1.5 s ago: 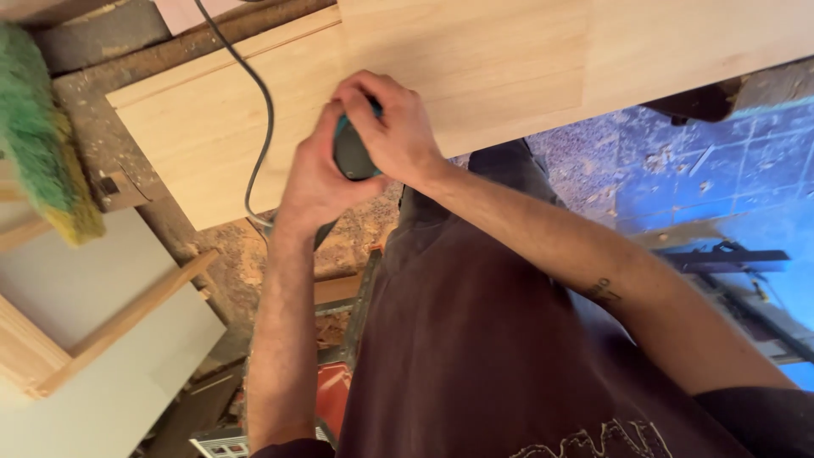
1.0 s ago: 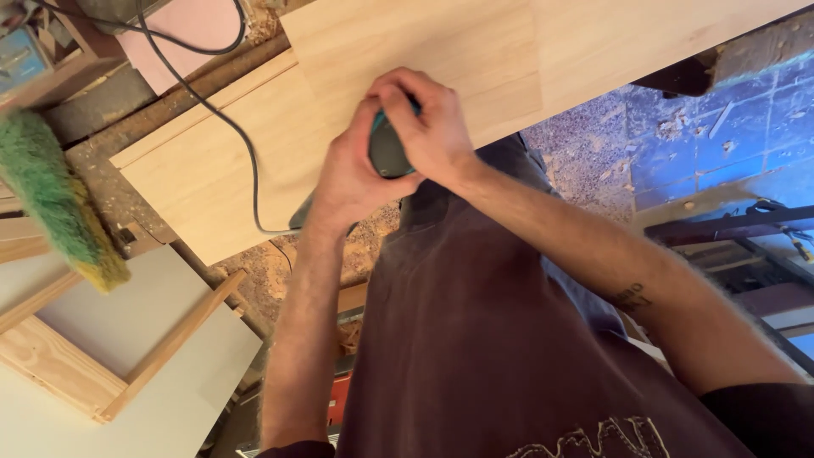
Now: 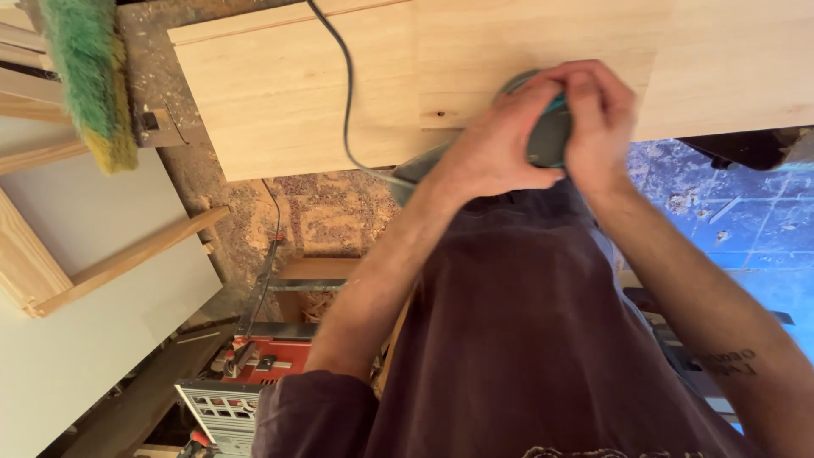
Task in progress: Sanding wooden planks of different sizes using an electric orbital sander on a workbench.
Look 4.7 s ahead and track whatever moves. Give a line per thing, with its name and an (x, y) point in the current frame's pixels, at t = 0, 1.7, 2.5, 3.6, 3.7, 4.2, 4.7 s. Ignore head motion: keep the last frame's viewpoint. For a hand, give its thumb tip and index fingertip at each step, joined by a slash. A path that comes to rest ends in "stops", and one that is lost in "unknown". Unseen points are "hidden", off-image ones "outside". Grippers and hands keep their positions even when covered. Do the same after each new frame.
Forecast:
teal electric orbital sander: (534, 130) outside outside outside outside outside outside
left hand: (560, 172)/(570, 93) outside outside outside outside outside (458, 9)/outside
right hand: (571, 75)/(545, 83) outside outside outside outside outside outside

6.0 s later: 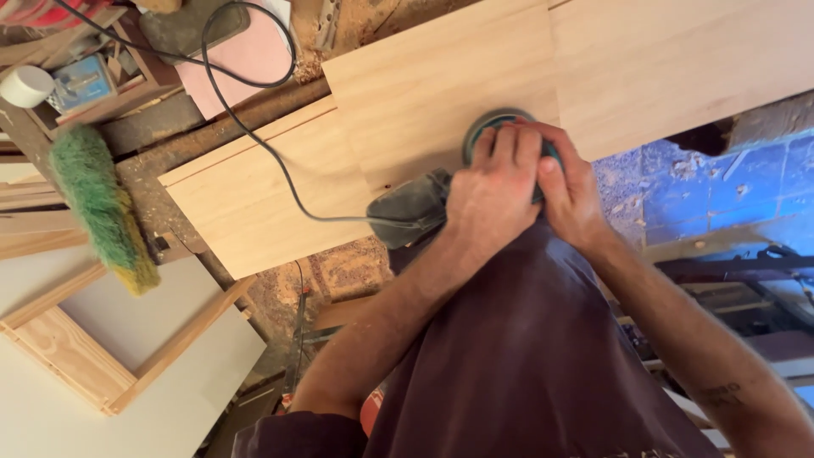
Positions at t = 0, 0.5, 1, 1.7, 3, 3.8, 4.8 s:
teal electric orbital sander: (502, 165) (513, 166) (385, 210) (427, 158) (545, 51) (405, 168) (501, 117)
left hand: (523, 167)/(508, 125) (529, 166)/(507, 126) (405, 219)/(372, 186) (465, 173)/(439, 126) (590, 47)/(572, 15) (425, 195)/(397, 151) (525, 123)/(512, 106)
right hand: (548, 154)/(523, 116) (568, 167)/(546, 131) (394, 209)/(383, 177) (447, 146)/(427, 114) unknown

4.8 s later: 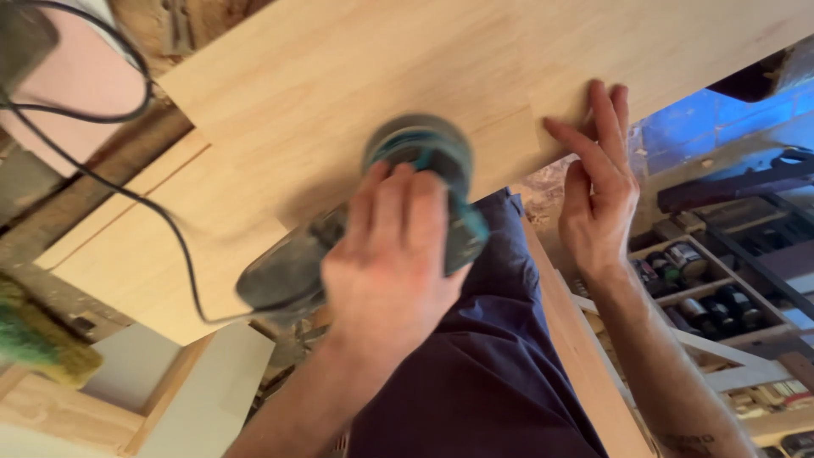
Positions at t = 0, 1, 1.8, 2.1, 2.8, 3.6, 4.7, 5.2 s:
teal electric orbital sander: (413, 204) outside (442, 154) (291, 242) (181, 141) (206, 342) (462, 73) (114, 196)
left hand: (458, 202)/(427, 186) outside (466, 188)/(411, 152) (327, 265)/(244, 246) (238, 116)/(141, 100) (276, 347)/(173, 321) (538, 83)/outside (166, 139)/(2, 122)
right hand: (585, 160)/(547, 128) (613, 98)/(617, 91) (622, 100)/(614, 87) (535, 123)/(550, 62) (485, 182)/(495, 125) (464, 192)/(472, 153) (497, 210)/(514, 159) (491, 204)/(502, 166)

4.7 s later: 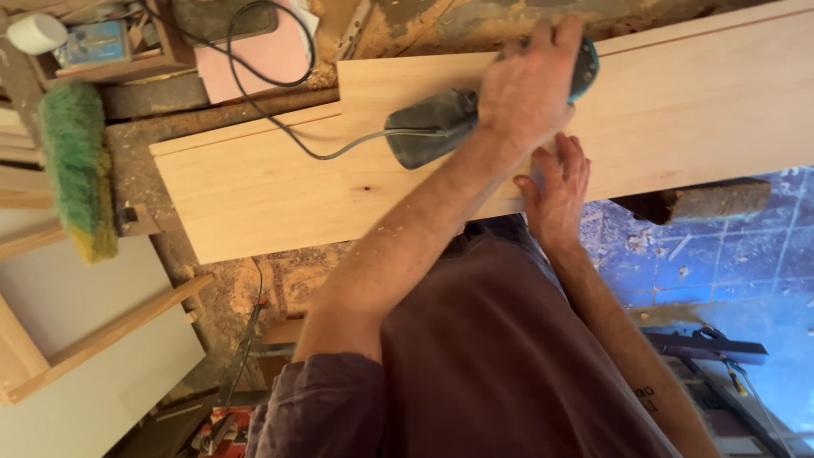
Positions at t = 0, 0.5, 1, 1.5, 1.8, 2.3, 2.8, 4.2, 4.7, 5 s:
teal electric orbital sander: (534, 83) (366, 70) (319, 212) (259, 289) (198, 309) (275, 256) (345, 235) (293, 143) (284, 180) (294, 122)
short wooden panel: (452, 127) (452, 127) (452, 127) (439, 121) (417, 136) (441, 156) (440, 142) stops
left hand: (562, 101)/(565, 27) (408, 56)/(362, 20) (356, 217)/(309, 185) (277, 302)/(235, 281) (211, 320)/(166, 314) (295, 280)/(253, 245) (378, 251)/(343, 213) (345, 174)/(301, 119) (328, 206)/(286, 157) (323, 143)/(280, 93)
right hand: (519, 173)/(536, 149) (514, 176)/(528, 153) (477, 174)/(522, 93) (408, 117)/(414, 78) (423, 169)/(432, 138) (419, 227)/(422, 207) (438, 178)/(453, 141) (268, 115)/(276, 120) (263, 157)/(263, 158) (299, 85)/(314, 101)

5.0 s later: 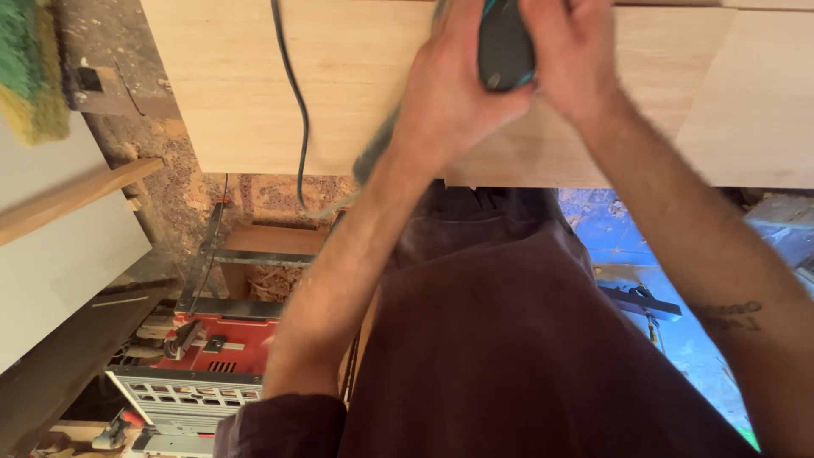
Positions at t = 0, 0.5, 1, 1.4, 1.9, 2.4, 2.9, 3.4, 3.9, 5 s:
teal electric orbital sander: (493, 45) (499, 172) (538, 109) (765, 37) outside (776, 204) (600, 225) (658, 155) outside outside
left hand: (527, 90)/outside (510, 219)/(514, 129) (543, 163)/(531, 62) (736, 92)/outside outside (704, 251)/(788, 172) (573, 267)/(602, 171) (621, 204)/(644, 113) (785, 231)/outside outside
right hand: outside/(540, 16) (536, 161)/(506, 136) (567, 71)/(539, 46) outside outside outside (649, 230)/(631, 185) (704, 140)/(707, 100) outside outside

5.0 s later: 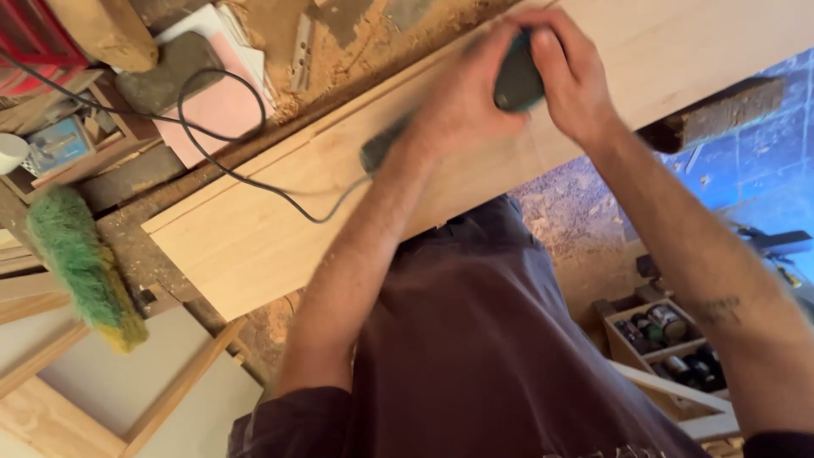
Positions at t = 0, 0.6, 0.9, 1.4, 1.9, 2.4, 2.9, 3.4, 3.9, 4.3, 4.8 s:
teal electric orbital sander: (506, 79) (537, 134) (499, 207) (362, 277) (407, 201) (515, 170) (352, 233) (337, 201) (492, 147) (413, 163) (299, 237)
left hand: (522, 117)/(529, 31) (553, 180)/(555, 85) (508, 247)/(517, 169) (385, 307)/(363, 240) (427, 242)/(412, 167) (533, 209)/(543, 142) (388, 265)/(360, 190) (369, 235)/(339, 163) (517, 189)/(519, 102) (451, 196)/(431, 126) (334, 266)/(301, 206)
right hand: (539, 39)/(516, 30) (576, 99)/(542, 77) (525, 193)/(497, 164) (354, 275)/(337, 248) (411, 187)/(394, 160) (549, 155)/(527, 127) (343, 222)/(322, 200) (329, 179)/(309, 162) (513, 124)/(495, 103) (418, 144)/(402, 125) (286, 217)/(268, 205)

